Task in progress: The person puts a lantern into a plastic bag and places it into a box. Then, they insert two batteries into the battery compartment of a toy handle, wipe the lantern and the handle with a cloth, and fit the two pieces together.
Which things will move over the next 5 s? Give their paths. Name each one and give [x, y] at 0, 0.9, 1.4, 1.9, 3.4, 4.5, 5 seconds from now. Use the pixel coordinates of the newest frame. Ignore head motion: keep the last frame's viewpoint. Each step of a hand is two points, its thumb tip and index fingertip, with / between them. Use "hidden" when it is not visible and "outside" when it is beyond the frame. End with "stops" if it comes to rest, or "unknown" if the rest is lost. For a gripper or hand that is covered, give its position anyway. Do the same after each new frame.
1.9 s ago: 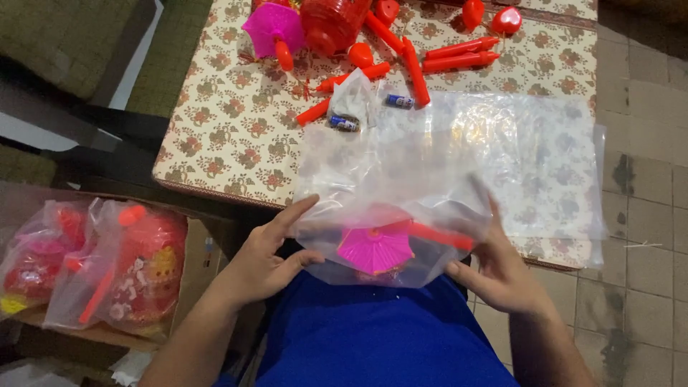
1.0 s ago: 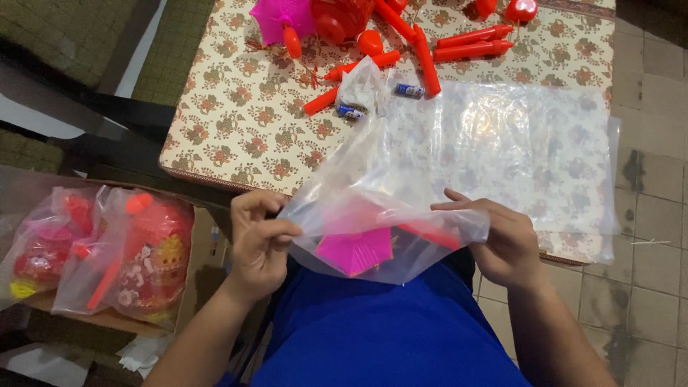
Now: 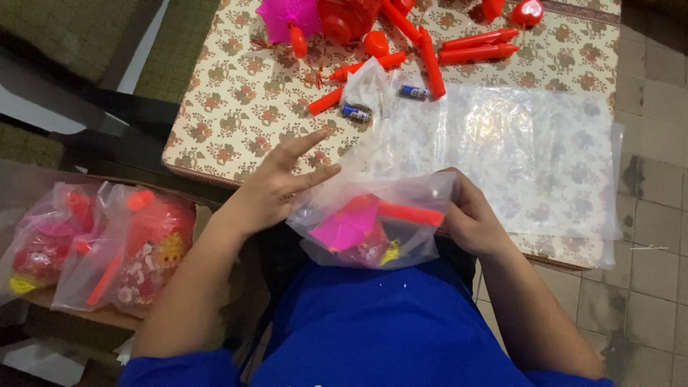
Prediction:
small red lantern with pink roof: [356, 230] [378, 310] [388, 286] [380, 210] [408, 168] [423, 161] [402, 172]
clear plastic bag: [373, 215] [380, 299] [379, 280] [377, 199] [394, 162] [414, 165] [401, 169]
left hand: [309, 186]/[343, 173] [352, 296]/[348, 283] [362, 277]/[376, 237] [377, 235]/[357, 160] [350, 217]/[354, 215] [394, 172]/[360, 128] [381, 221]/[353, 135]
right hand: [438, 201]/[426, 194] [438, 227]/[419, 216] [431, 284]/[431, 212] [418, 230]/[436, 195] [388, 202]/[383, 184] [434, 182]/[509, 110] [417, 219]/[484, 105]

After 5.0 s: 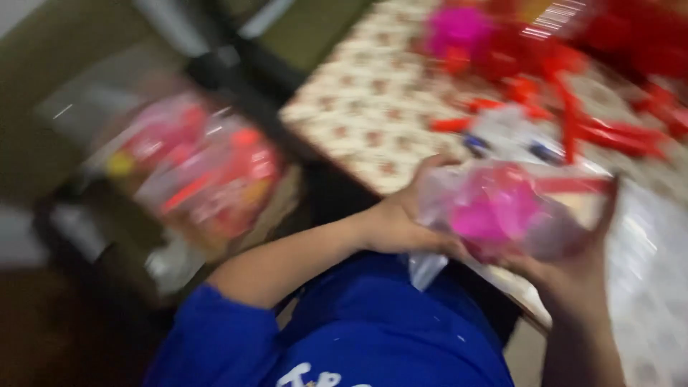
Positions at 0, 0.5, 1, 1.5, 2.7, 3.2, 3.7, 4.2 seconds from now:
small red lantern with pink roof: [495, 213] [248, 187] [68, 70] [84, 92] [91, 119] [104, 109] [112, 114] [128, 134]
clear plastic bag: [495, 210] [243, 170] [66, 59] [76, 84] [92, 105] [104, 98] [117, 106] [123, 120]
left hand: [457, 252]/[449, 160] [268, 203]/[268, 132] [107, 92]/[72, 39] [135, 136]/[136, 135] [138, 135]/[121, 102] [135, 133]/[120, 106] [151, 135]/[142, 111] [141, 135]/[121, 109]
right hand: [496, 263]/[614, 177] [342, 205]/[370, 142] [160, 70]/[139, 37] [125, 79]/[110, 29] [168, 163]/[156, 148] [187, 155]/[174, 157] [168, 163]/[151, 159] [174, 191]/[160, 187]

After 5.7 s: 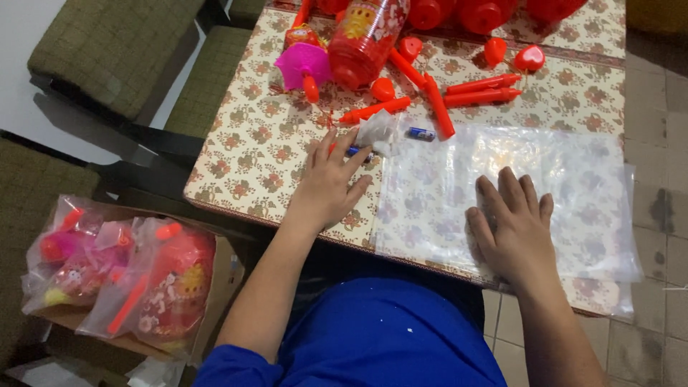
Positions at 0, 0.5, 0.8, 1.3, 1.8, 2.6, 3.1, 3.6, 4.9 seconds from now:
small red lantern with pink roof: [304, 61] [304, 61] [356, 84] [335, 96] stops
large red cylindrical lantern: [365, 34] [365, 34] [365, 34] [365, 34] [365, 34] [463, 72] [526, 104] [353, 71] [300, 160]
red tube handle: [279, 214] [279, 214] [279, 214] [279, 214] [279, 214] [279, 214] [422, 206] [437, 275] [446, 225]
small red handle cap: hidden hidden hidden hidden hidden hidden hidden [470, 248] [441, 222]
red heart ornament: [383, 90] [383, 90] [383, 90] [383, 90] [383, 90] hidden hidden [453, 205] [403, 207]
left hand: [371, 178]/[369, 150] [365, 134]/[361, 101] [356, 95]/[334, 78] [333, 124]/[320, 89] [433, 116]/[437, 67] [437, 134]/[421, 63] [433, 147]/[460, 105] [362, 162]/[358, 77] [415, 263]/[419, 240]
right hand: [470, 211]/[481, 181] [481, 224]/[494, 198] [476, 192]/[487, 174] [494, 186]/[497, 173] [463, 198]/[467, 180] [479, 195]/[496, 161] [414, 235]/[429, 181] [474, 232]/[463, 193] [461, 238]/[447, 234]

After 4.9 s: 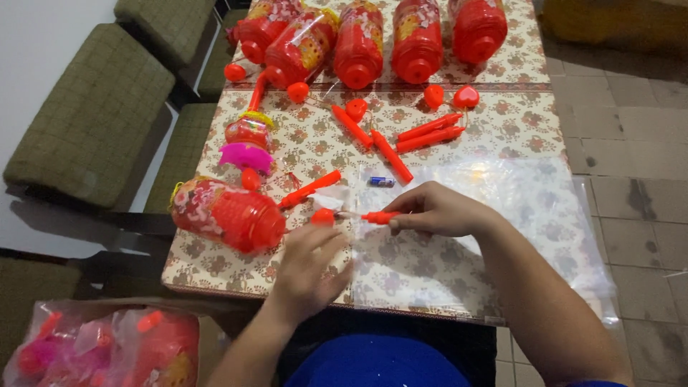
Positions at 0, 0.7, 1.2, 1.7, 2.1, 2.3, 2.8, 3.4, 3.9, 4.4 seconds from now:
red tube handle: [389, 218] [391, 214] [389, 211] [389, 212] [391, 217] [391, 223] [395, 218] [401, 212] [394, 213] [398, 207]
left hand: [356, 263]/[346, 241] [377, 217]/[371, 200] [376, 219]/[367, 201] [376, 218]/[368, 198] [378, 222]/[370, 202] [380, 230]/[369, 215] [377, 227]/[361, 215] [374, 220]/[370, 201] stops
right hand: [390, 224]/[382, 226] [393, 205]/[393, 222] [387, 206]/[383, 203] [400, 207]/[392, 207] [400, 211]/[399, 229] [399, 217]/[390, 217] [391, 218]/[383, 212] [389, 214]/[386, 204] [401, 203]/[396, 209] [395, 208]/[393, 196]

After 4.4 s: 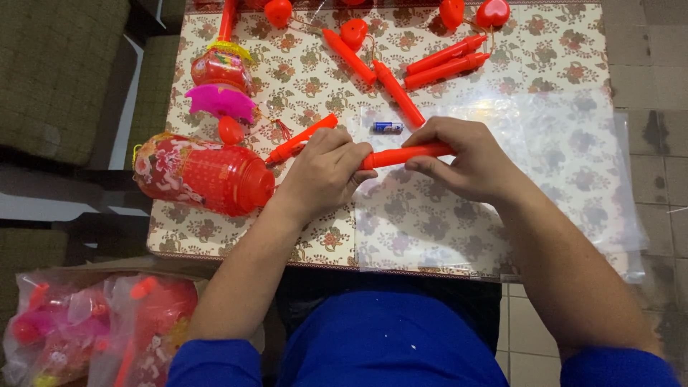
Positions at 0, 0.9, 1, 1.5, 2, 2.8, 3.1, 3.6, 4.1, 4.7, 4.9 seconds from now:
red tube handle: [405, 155] [397, 155] [401, 151] [416, 132] [378, 171] [358, 154] [357, 155] [328, 140] [322, 139] [353, 148] [356, 150]
small red handle cap: [367, 162] [363, 158] [363, 157] [356, 158] [369, 213] stops
blue battery: [387, 128] [387, 128] [387, 128] [387, 128] [387, 128] [413, 130] [396, 149] hidden hidden hidden hidden
blue battery: hidden hidden hidden hidden hidden hidden hidden hidden hidden [400, 148] [407, 134]
left hand: [379, 175]/[370, 150] [376, 167]/[371, 144] [374, 166]/[370, 143] [370, 169]/[359, 155] [383, 187]/[386, 147] [372, 163]/[373, 138] [373, 164]/[378, 138] [337, 150]/[339, 134] [329, 150]/[333, 127] [371, 156]/[367, 135] [372, 159]/[371, 138]
right hand: [405, 160]/[403, 145] [406, 148]/[403, 144] [401, 155]/[401, 138] [413, 142]/[415, 121] [381, 179]/[386, 154] [411, 134]/[407, 123] [401, 147]/[395, 144] [373, 181]/[358, 170] [338, 170]/[328, 155] [408, 145]/[397, 139] [416, 137]/[408, 125]

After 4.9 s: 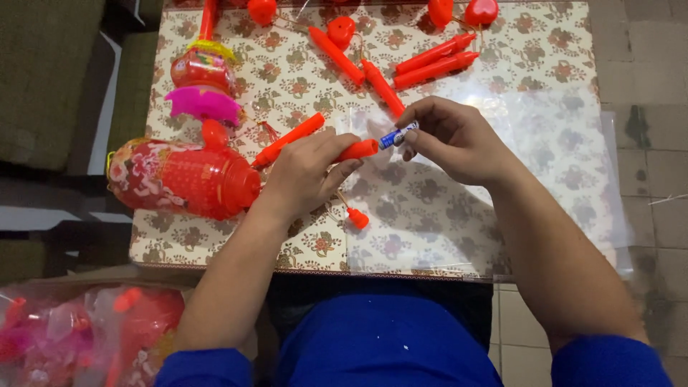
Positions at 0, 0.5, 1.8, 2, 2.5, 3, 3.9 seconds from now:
red tube handle: [346, 153] [345, 152] [330, 143] [342, 151] [317, 137] [318, 140] [304, 133]
small red handle cap: [358, 218] [358, 218] [358, 218] [358, 218] [358, 218] [364, 207] [387, 182]
blue battery: [398, 135] [386, 141] [344, 133] [368, 144] [331, 127] [333, 128] [304, 117]
left hand: [363, 162]/[361, 141] [358, 160]/[360, 139] [340, 156]/[337, 136] [357, 160]/[350, 140] [324, 145]/[323, 127] [329, 149]/[328, 128] [309, 144]/[309, 125]
right hand: [407, 139]/[398, 127] [396, 148]/[377, 130] [380, 146]/[356, 135] [397, 138]/[384, 108] [391, 136]/[374, 127] [363, 219]/[360, 211] [377, 192]/[371, 184]

